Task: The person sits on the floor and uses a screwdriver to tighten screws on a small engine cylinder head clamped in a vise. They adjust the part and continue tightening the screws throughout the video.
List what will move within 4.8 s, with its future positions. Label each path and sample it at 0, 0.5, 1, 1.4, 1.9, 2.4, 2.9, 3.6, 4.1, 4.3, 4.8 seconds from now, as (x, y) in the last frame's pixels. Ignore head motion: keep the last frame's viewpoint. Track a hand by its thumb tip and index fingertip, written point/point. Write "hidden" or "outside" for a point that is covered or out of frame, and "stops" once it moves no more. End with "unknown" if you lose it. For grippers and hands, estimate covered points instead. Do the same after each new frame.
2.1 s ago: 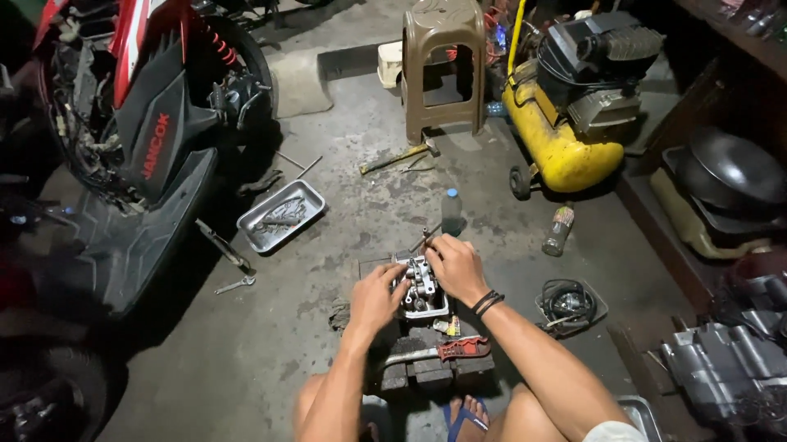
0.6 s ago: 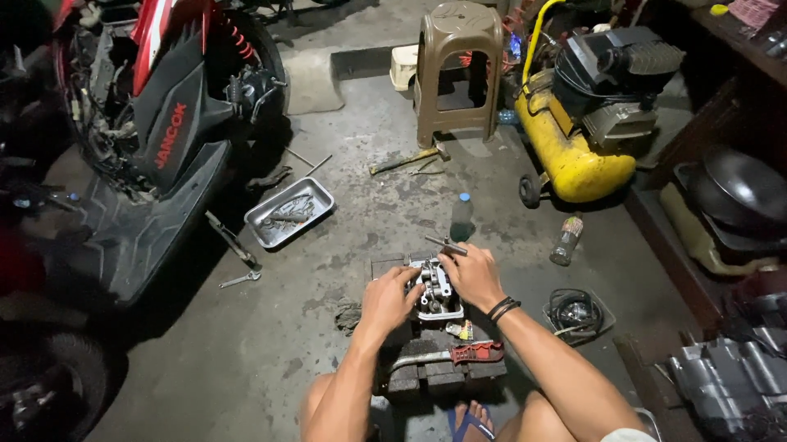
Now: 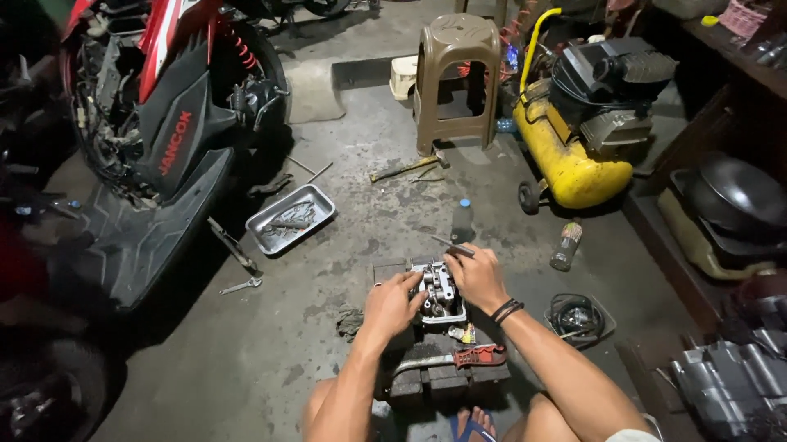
left hand: (423, 295)/(421, 277) (425, 297)/(424, 275) (428, 296)/(425, 275) (426, 295)/(424, 273) (426, 296)/(423, 273) (426, 297)/(423, 274) (424, 298)/(421, 275) (426, 298)/(422, 274) (427, 299)/(423, 275) (427, 298)/(422, 273) (426, 298)/(419, 261)
right hand: (444, 254)/(449, 258) (443, 264)/(451, 264) (447, 255)/(455, 259) (443, 261)/(456, 265) (449, 263)/(454, 264) (455, 267)/(458, 272) (452, 263)/(457, 265) (444, 259)/(452, 261) (444, 268)/(455, 272) stops

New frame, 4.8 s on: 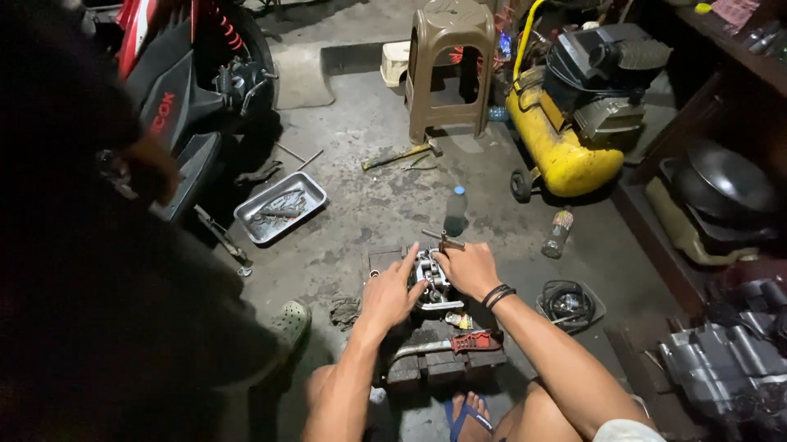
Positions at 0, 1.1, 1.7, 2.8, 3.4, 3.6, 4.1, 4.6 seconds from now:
left hand: (422, 285)/(414, 248) (426, 287)/(424, 263) (424, 285)/(419, 259) (422, 287)/(417, 262) (422, 285)/(417, 260) (421, 285)/(417, 259) (425, 276)/(408, 236) (433, 300)/(413, 258)
right hand: (440, 256)/(450, 261) (447, 247)/(459, 258) (444, 246)/(454, 255) (444, 240)/(454, 253) (437, 248)/(450, 259) stops

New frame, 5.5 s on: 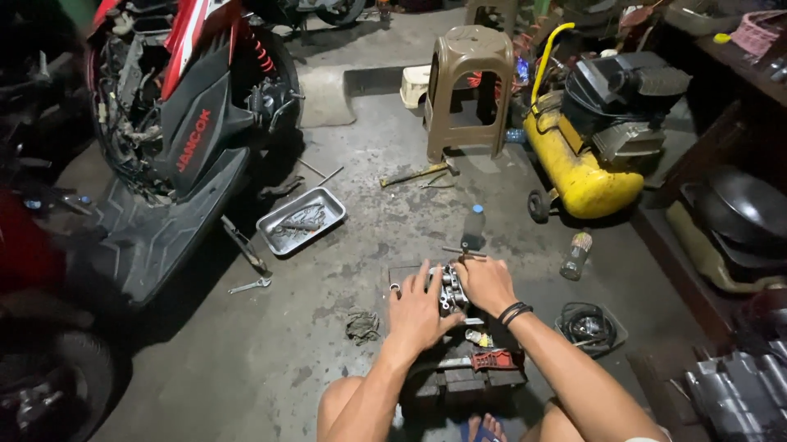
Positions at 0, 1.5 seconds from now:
right hand: (457, 266)/(467, 276) (466, 258)/(469, 259)

